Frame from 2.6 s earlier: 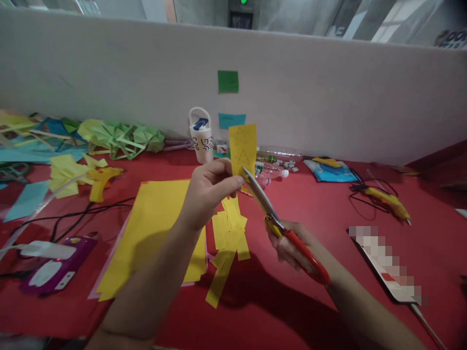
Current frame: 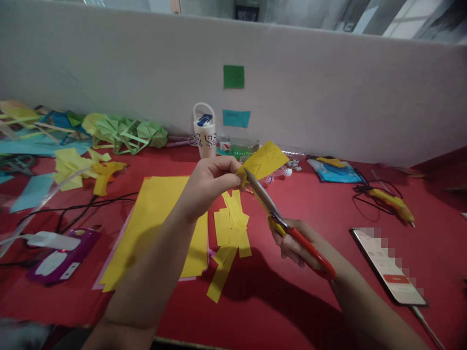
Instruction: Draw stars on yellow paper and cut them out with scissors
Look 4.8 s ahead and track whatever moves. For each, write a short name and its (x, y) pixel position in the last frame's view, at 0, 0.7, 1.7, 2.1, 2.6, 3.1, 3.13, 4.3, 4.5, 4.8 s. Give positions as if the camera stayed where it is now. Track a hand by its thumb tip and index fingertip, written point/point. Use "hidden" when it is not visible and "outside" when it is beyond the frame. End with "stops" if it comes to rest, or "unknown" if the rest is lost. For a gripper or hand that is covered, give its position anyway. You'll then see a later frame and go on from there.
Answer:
yellow paper strip with drawn stars: (263, 161) (270, 158) (264, 182) (261, 188) (260, 190) (259, 191) (259, 191) (262, 186) (264, 184) (272, 177)
left hand: (240, 181)/(241, 185) (253, 182)/(249, 190) (237, 178)/(232, 192) (236, 182)/(229, 194) (235, 184)/(227, 194) (235, 184)/(227, 194) (235, 184)/(226, 195) (236, 176)/(231, 185) (239, 175)/(234, 184) (243, 175)/(238, 185)

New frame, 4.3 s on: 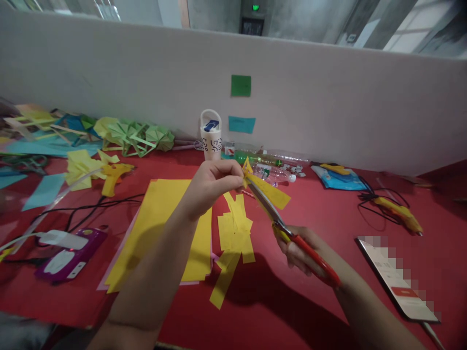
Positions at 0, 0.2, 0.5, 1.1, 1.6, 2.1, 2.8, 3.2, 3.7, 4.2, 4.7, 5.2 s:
red and yellow handled scissors: (287, 232) (285, 231) (286, 231) (285, 233) (284, 233) (283, 231) (333, 197) (377, 189) (380, 189) (336, 194) (320, 199) (339, 202)
yellow paper strip with drawn stars: (269, 192) (272, 190) (279, 184) (281, 183) (279, 178) (268, 175) (290, 202) (314, 190) (315, 192) (283, 201) (289, 201) (302, 203)
small yellow cut-out star: hidden hidden hidden hidden hidden hidden (274, 199) (273, 224) (277, 221) hidden hidden hidden
left hand: (244, 181)/(239, 190) (247, 180)/(242, 189) (251, 181)/(245, 190) (252, 180)/(248, 190) (251, 181)/(245, 189) (248, 178)/(245, 186) (272, 200)/(267, 206) (270, 222)/(266, 227) (279, 211)/(276, 214) (287, 206)/(279, 212) (290, 211)/(285, 214) (304, 218)/(294, 220)
right hand: (273, 246)/(287, 251) (271, 249)/(285, 251) (271, 247)/(284, 251) (276, 244)/(283, 253) (282, 244)/(283, 254) (274, 240)/(280, 250) (302, 206)/(312, 211) (334, 191)/(349, 205) (337, 194)/(347, 204) (310, 202)/(316, 217) (299, 213)/(301, 216) (307, 209)/(311, 221)

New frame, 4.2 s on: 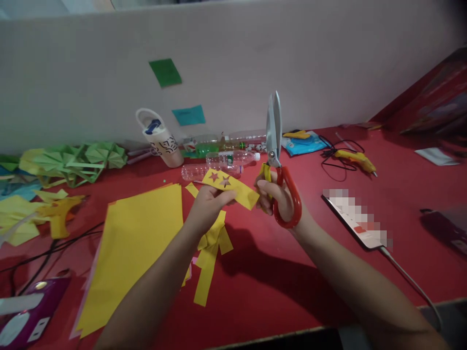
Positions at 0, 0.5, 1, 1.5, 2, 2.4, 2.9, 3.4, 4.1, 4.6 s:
red and yellow handled scissors: (275, 166) (264, 176) (278, 173) (250, 197) (242, 206) (243, 204) stops
yellow paper strip with drawn stars: (232, 188) (237, 187) (247, 185) (189, 149) (195, 153) stops
left hand: (238, 192)/(233, 200) (239, 196)/(237, 200) (250, 200)/(245, 203) (197, 167)/(194, 167) (200, 171)/(194, 177) (205, 171)/(197, 175) (206, 172)/(198, 176) (205, 173)/(198, 176) stops
right hand: (255, 181)/(264, 194) (248, 196)/(253, 197) (253, 190)/(260, 199) (232, 217)/(248, 211) (227, 226)/(246, 223) (229, 223)/(246, 223) (231, 220)/(245, 224) stops

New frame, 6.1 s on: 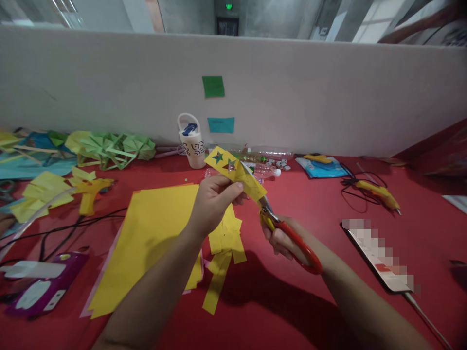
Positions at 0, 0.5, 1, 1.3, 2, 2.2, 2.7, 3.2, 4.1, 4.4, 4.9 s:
yellow paper strip with drawn stars: (237, 172) (237, 173) (237, 169) (237, 162) (236, 161) (238, 160) (237, 166) (235, 167) (234, 166) (235, 167) (232, 170)
left hand: (244, 186)/(240, 200) (243, 185)/(244, 197) (241, 182)/(238, 194) (232, 171)/(229, 180) (235, 179)/(228, 176) (233, 176)/(229, 178) stops
right hand: (269, 231)/(275, 239) (265, 228)/(274, 240) (262, 226)/(274, 237) (261, 228)/(278, 238) (262, 228)/(277, 237) (260, 228)/(277, 237) (260, 231)/(278, 239) (259, 229)/(277, 237) (258, 232)/(275, 238) stops

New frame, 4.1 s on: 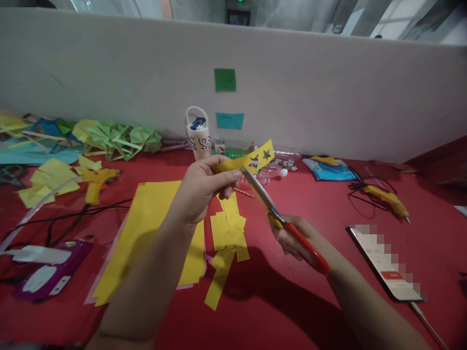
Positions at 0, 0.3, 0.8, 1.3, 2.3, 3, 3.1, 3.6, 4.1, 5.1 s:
left hand: (243, 176)/(235, 172) (242, 175)/(235, 175) (243, 175)/(238, 175) (241, 178)/(231, 180) (241, 178)/(232, 179) (246, 176)/(243, 181) (247, 176)/(244, 182) (247, 178)/(241, 184) (249, 178)/(242, 184) (238, 171)/(232, 176)
right hand: (266, 231)/(281, 238) (265, 232)/(282, 240) (267, 233)/(282, 240) (267, 236)/(284, 241) (267, 234)/(283, 240) (266, 236)/(284, 242) (271, 235)/(282, 243) (270, 237)/(280, 244) (277, 234)/(279, 246) (265, 233)/(280, 242)

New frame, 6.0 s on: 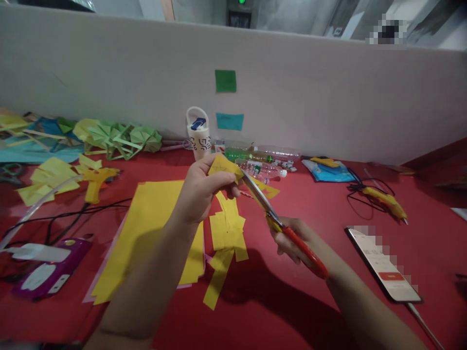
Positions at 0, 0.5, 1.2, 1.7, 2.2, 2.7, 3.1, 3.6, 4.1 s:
yellow paper strip with drawn stars: (242, 175) (248, 166) (240, 165) (239, 165) (237, 165) (237, 166) (235, 167) (252, 171) (254, 175)
left hand: (236, 177)/(231, 176) (245, 177)/(244, 192) (241, 174)/(241, 177) (240, 175)/(240, 181) (239, 175)/(237, 182) (240, 176)/(237, 181) (237, 172)/(236, 184) (246, 178)/(243, 192) (246, 181)/(241, 198)

